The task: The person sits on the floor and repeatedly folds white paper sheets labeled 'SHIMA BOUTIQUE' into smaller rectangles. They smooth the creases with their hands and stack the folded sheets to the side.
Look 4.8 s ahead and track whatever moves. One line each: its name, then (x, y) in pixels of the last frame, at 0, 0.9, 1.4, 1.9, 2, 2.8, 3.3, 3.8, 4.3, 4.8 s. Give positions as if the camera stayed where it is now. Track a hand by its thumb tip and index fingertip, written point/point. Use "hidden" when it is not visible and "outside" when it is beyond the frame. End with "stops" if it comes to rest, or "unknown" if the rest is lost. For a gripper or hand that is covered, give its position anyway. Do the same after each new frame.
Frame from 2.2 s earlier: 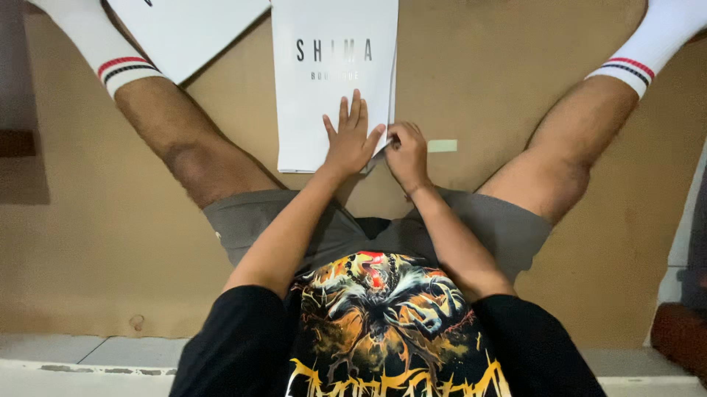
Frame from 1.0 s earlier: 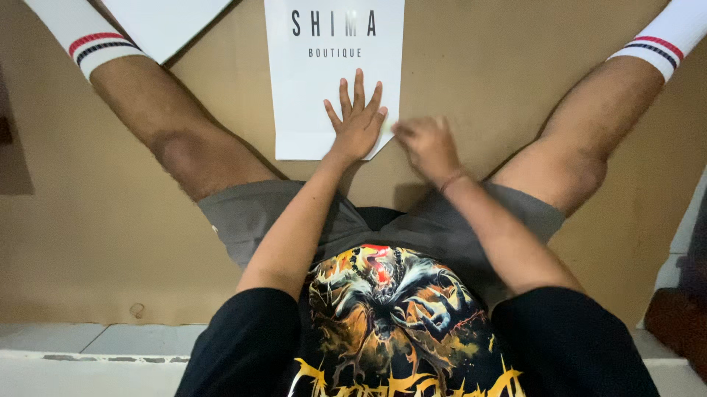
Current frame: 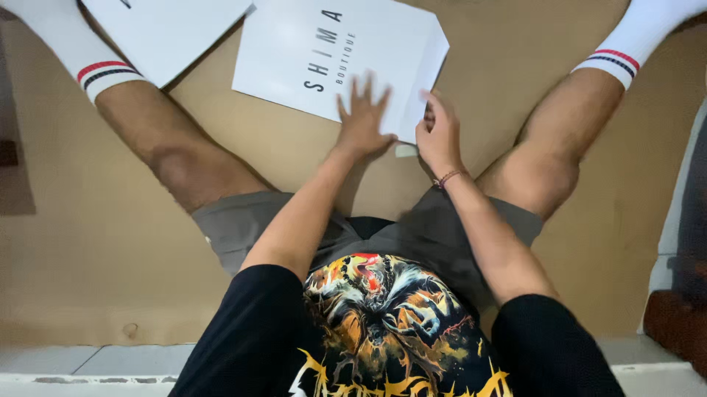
white SHIMA BOUTIQUE paper bag: (340, 61) (336, 51) (340, 50) (340, 53) (341, 53) (342, 55) (383, 35) (383, 50) (373, 80) (353, 46)
small pale green creasing tool: (408, 150) (408, 150) (407, 151) (435, 111) (427, 118) hidden hidden hidden hidden hidden
left hand: (393, 141)/(397, 100) (407, 125)/(377, 72) (400, 114)/(371, 65) (402, 115)/(372, 66) (402, 117)/(372, 68) (385, 126)/(379, 109) (364, 149)/(371, 106) (318, 140)/(341, 116) (359, 165)/(367, 147) (380, 139)/(365, 106)
right hand: (426, 129)/(436, 86) (401, 120)/(416, 116) (413, 152)/(404, 151) (439, 117)/(433, 105) (430, 134)/(419, 121) (411, 138)/(409, 132) (405, 159)/(435, 101) (425, 144)/(412, 132) (393, 163)/(388, 146) (401, 127)/(409, 130)

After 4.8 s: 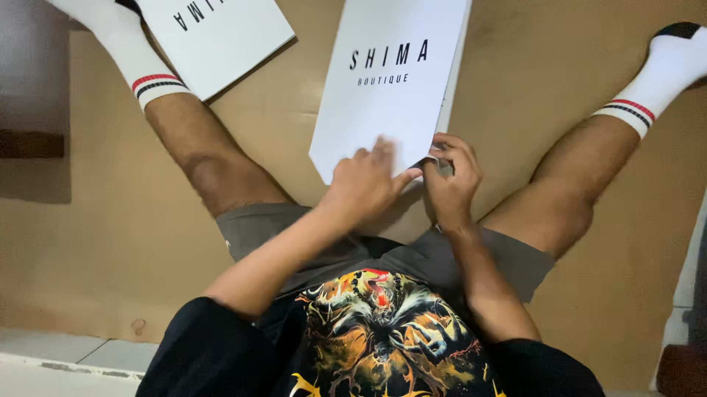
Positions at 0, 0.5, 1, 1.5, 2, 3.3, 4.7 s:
white SHIMA BOUTIQUE paper bag: (387, 77) (372, 85) (368, 90) (372, 85) (371, 86) (379, 88) (369, 104)
small pale green creasing tool: hidden (454, 171) (454, 171) (432, 144) (377, 190) (457, 179) (384, 178)
left hand: (403, 161)/(392, 130) (400, 147)/(397, 123) (401, 151)/(401, 129) (416, 165)/(403, 126) (397, 149)/(400, 126) (377, 116)/(363, 91) (379, 129)/(371, 137)
right hand: (424, 153)/(431, 156) (408, 163)/(409, 157) (407, 169)/(412, 161) (431, 148)/(432, 146) (388, 200)/(380, 193) (399, 133)/(428, 106) (398, 182)/(384, 178)

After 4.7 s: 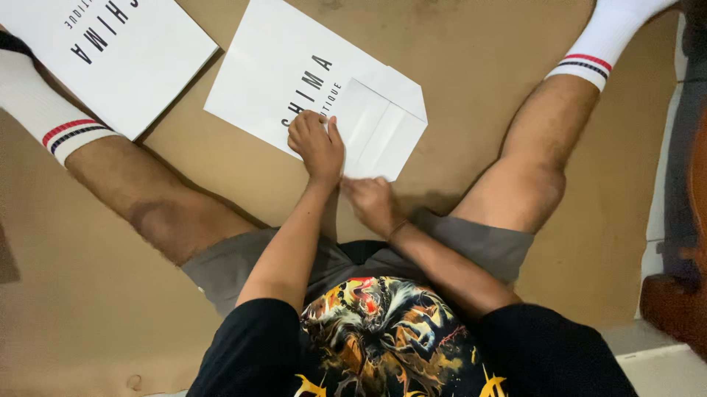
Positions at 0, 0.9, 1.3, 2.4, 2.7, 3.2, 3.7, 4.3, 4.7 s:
white SHIMA BOUTIQUE paper bag: (317, 94) (335, 84) (338, 76) (341, 70) (335, 63) outside outside outside hidden
white SHIMA BOUTIQUE paper bag: (116, 46) (116, 46) (116, 46) (116, 46) (116, 46) (116, 46) (102, 25) (318, 119) (288, 158)
small pale green creasing tool: (345, 182) (438, 129) stops
left hand: (333, 120)/(326, 131) (299, 146)/(301, 141) (310, 164)/(305, 144) (333, 150)/(310, 126) (290, 143)/(268, 119) (256, 50)/outside (186, 102)/(126, 74) (235, 171)/(250, 157) (363, 151)/(366, 127)
right hand: (363, 176)/(348, 173) (393, 136)/(384, 120) (382, 183)/(388, 140) (372, 149)/(383, 116) (396, 143)/(391, 137) (431, 67)/(443, 6) (393, 148)/(391, 134) (449, 63)/(434, 59) (376, 145)/(380, 132)

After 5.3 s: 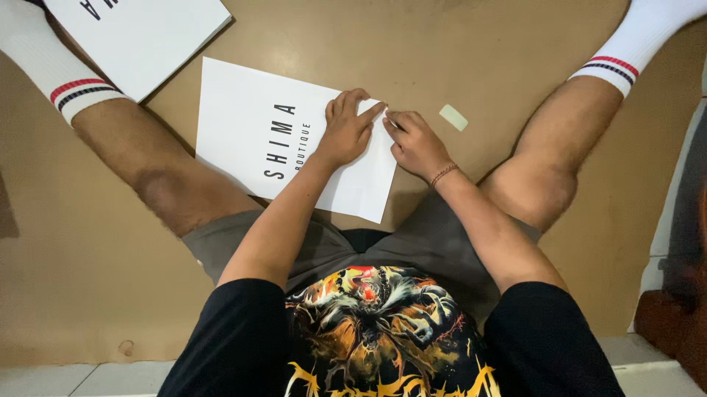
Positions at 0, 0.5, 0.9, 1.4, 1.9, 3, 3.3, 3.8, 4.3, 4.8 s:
white SHIMA BOUTIQUE paper bag: (294, 140) (293, 132) (293, 135) (299, 137) (361, 129) (351, 131) (347, 90) (303, 66) (308, 66) (314, 66)
small pale green creasing tool: (454, 117) (437, 122) (395, 132) (430, 140) (430, 140) (430, 140) (430, 140) (430, 140) (406, 136) (380, 113)
left hand: (369, 125)/(383, 108) (381, 128)/(386, 109) (380, 131)/(372, 89) (389, 128)/(386, 107) (410, 204)/(384, 130) (364, 171)/(366, 160) (368, 158)/(365, 116) (360, 127)/(353, 100) (361, 128)/(355, 102) (377, 136)/(361, 99)
right hand: (398, 139)/(384, 124) (438, 124)/(435, 111) (399, 127)/(393, 128) (394, 120)/(395, 121) (405, 178)/(422, 107) (388, 165)/(381, 163) (404, 128)/(401, 127) (369, 136)/(371, 127) (402, 136)/(398, 129) (383, 120)/(376, 116)

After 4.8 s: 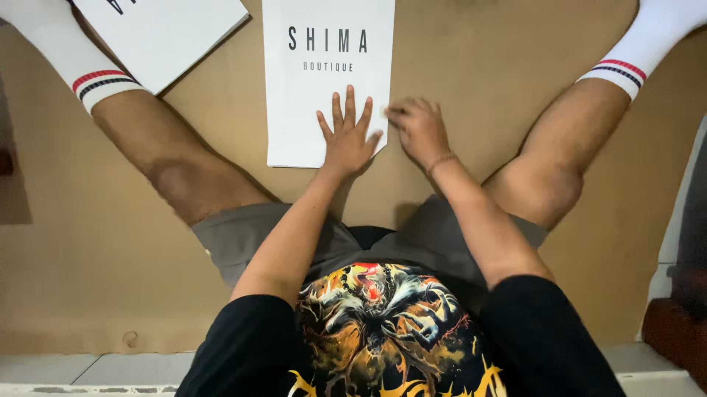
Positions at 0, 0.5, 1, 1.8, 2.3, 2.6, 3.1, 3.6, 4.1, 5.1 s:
white SHIMA BOUTIQUE paper bag: (328, 64) (324, 65) (354, 69) (347, 69) (346, 70) (346, 70) (342, 72) (364, 62) (387, 69) (355, 89)
small pale green creasing tool: (390, 112) (389, 149) (440, 141) (440, 141) (434, 139) (409, 155) (453, 128) hidden hidden (475, 117)
left hand: (387, 135)/(371, 98) (317, 178)/(318, 117) (393, 144)/(400, 135) (409, 157)/(391, 94) (414, 135)/(387, 87) (406, 138)/(384, 85) (403, 136)/(382, 83) (439, 166)/(432, 122) (381, 152)/(412, 126) (360, 155)/(365, 148)
right hand: (393, 120)/(385, 116) (397, 157)/(390, 152) (405, 131)/(421, 121) (411, 140)/(424, 133) (420, 141)/(428, 136) (404, 160)/(410, 156) (446, 130)/(453, 123) (477, 128)/(492, 121) (450, 113)/(470, 134) (386, 155)/(384, 148)

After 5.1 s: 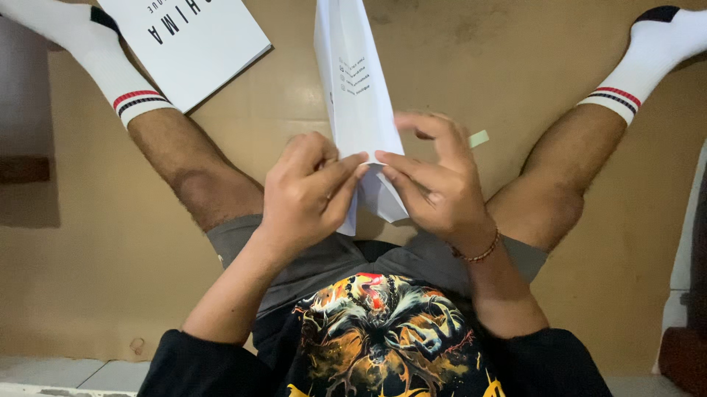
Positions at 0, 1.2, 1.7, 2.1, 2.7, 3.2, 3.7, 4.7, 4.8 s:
white SHIMA BOUTIQUE paper bag: (356, 105) (338, 93) (339, 91) (349, 89) (346, 88) (364, 82) (360, 84) (356, 101) (356, 102)
small pale green creasing tool: (477, 139) (477, 139) (472, 146) (391, 123) (398, 176) (413, 168) (429, 159) (444, 92) (438, 93)
left hand: (360, 163)/(364, 158) (380, 148)/(378, 125) (392, 156)/(378, 124) (396, 159)/(385, 120) (304, 135)/(302, 125) (328, 133)/(312, 118) (354, 123)/(331, 94) (368, 129)/(362, 137) (369, 130)/(363, 138)
right hand: (383, 164)/(381, 158) (392, 166)/(391, 155) (470, 152)/(471, 139) (401, 128)/(395, 130) (400, 191)/(394, 184) (407, 131)/(420, 114) (377, 126)/(403, 100) (447, 103)/(445, 98) (441, 110)/(436, 105)

